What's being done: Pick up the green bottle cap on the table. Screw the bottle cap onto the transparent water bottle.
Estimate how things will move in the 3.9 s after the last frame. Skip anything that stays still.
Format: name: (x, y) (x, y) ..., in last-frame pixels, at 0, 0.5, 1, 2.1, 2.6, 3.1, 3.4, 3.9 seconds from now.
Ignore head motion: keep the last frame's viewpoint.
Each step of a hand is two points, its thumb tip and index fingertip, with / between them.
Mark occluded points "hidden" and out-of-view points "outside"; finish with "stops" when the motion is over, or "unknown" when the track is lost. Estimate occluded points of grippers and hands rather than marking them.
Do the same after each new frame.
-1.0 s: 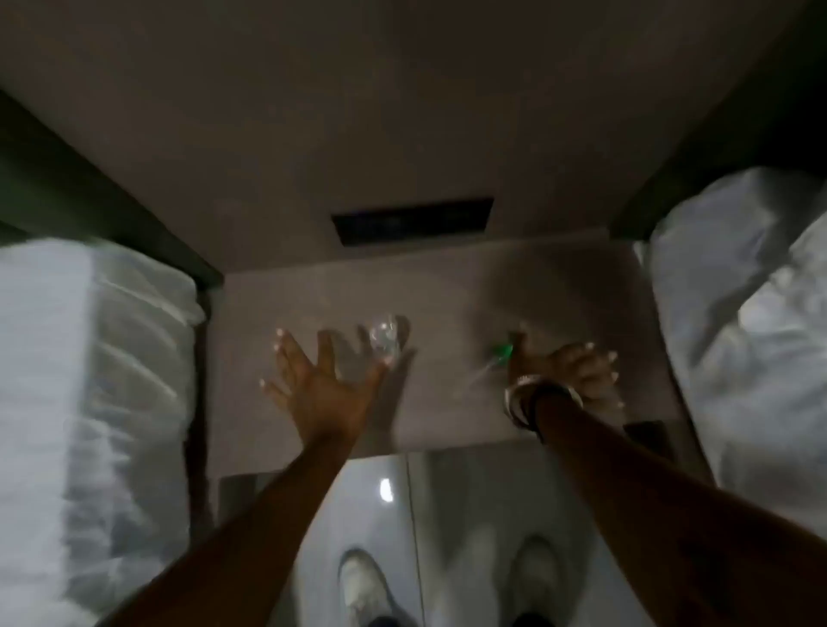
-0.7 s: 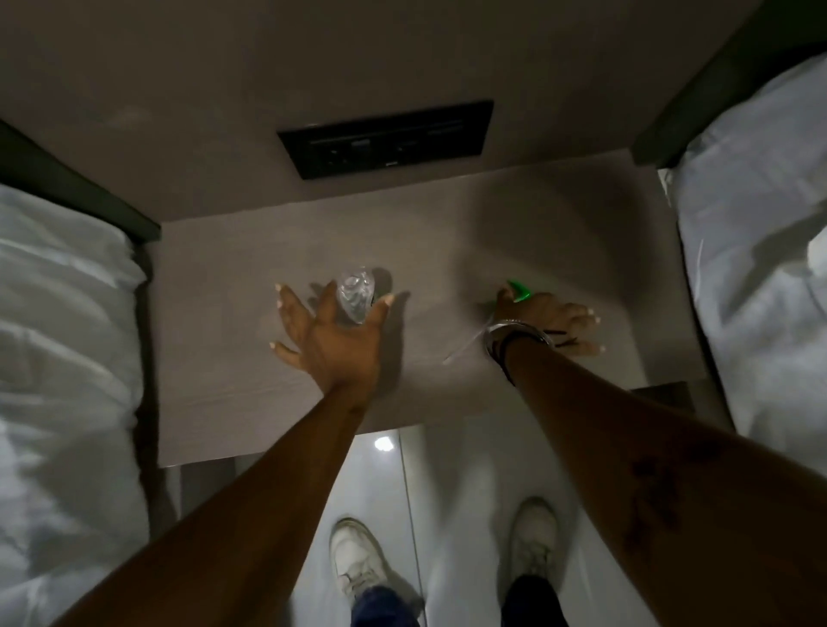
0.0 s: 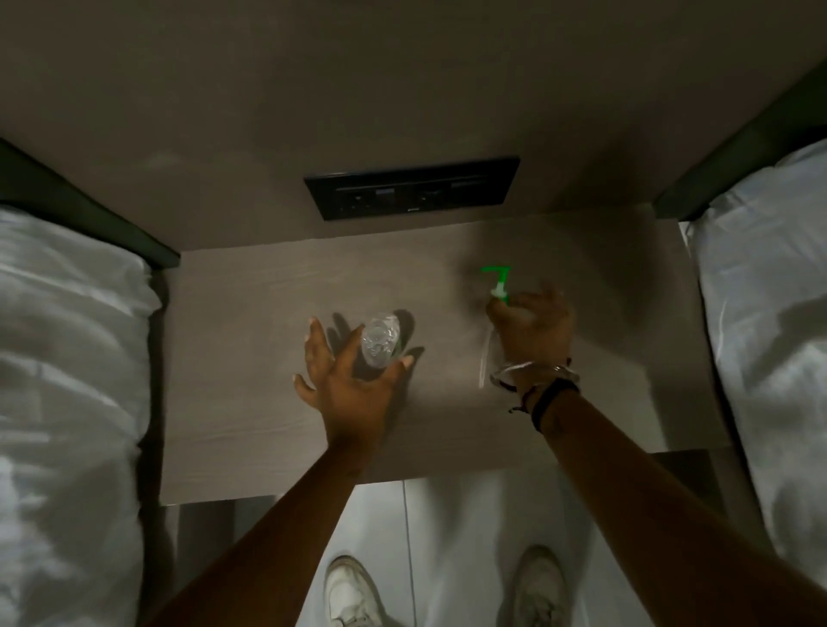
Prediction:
green pump bottle cap with tube: (499, 283) (370, 218) (332, 233) (344, 318) (350, 314) (356, 316) (357, 323) (352, 317)
left hand: (412, 362)/(371, 329) (388, 340)/(360, 315) (385, 338)/(359, 315) (380, 341)/(356, 316) (379, 338)/(348, 300) (377, 338)/(360, 308) (380, 339)/(365, 314) (378, 337)/(367, 324)
right hand: (490, 300)/(495, 306) (399, 246)/(412, 208) (368, 253)/(376, 221) (353, 348)/(350, 291) (354, 340)/(353, 308) (352, 346)/(360, 300) (356, 338)/(365, 301) (357, 338)/(353, 292)

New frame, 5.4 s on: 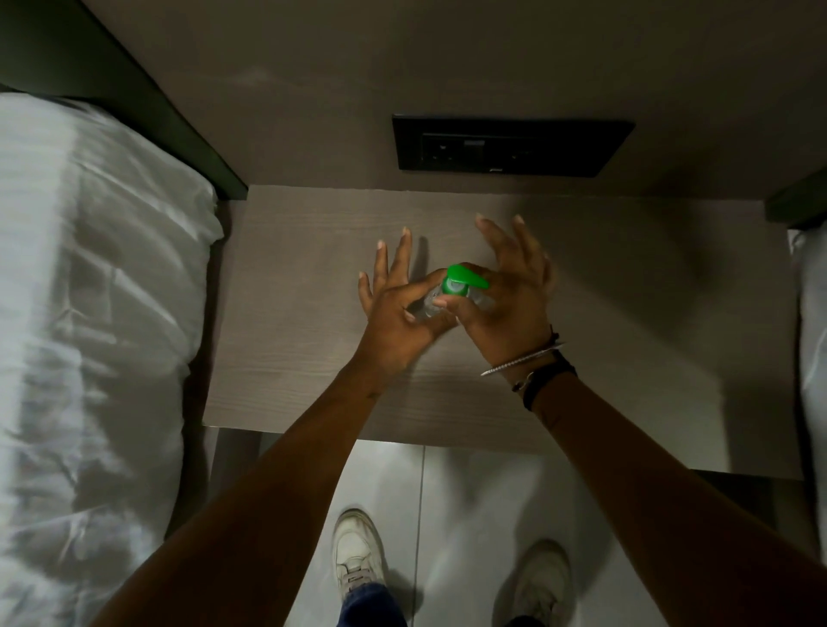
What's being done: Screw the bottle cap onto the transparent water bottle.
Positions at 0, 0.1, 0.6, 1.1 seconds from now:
left hand: (465, 309)/(453, 271) (463, 309)/(454, 276) (455, 319)/(462, 286) (446, 318)/(439, 244)
right hand: (442, 295)/(451, 276) (439, 299)/(453, 275) (457, 275)/(481, 295) (436, 278)/(491, 321)

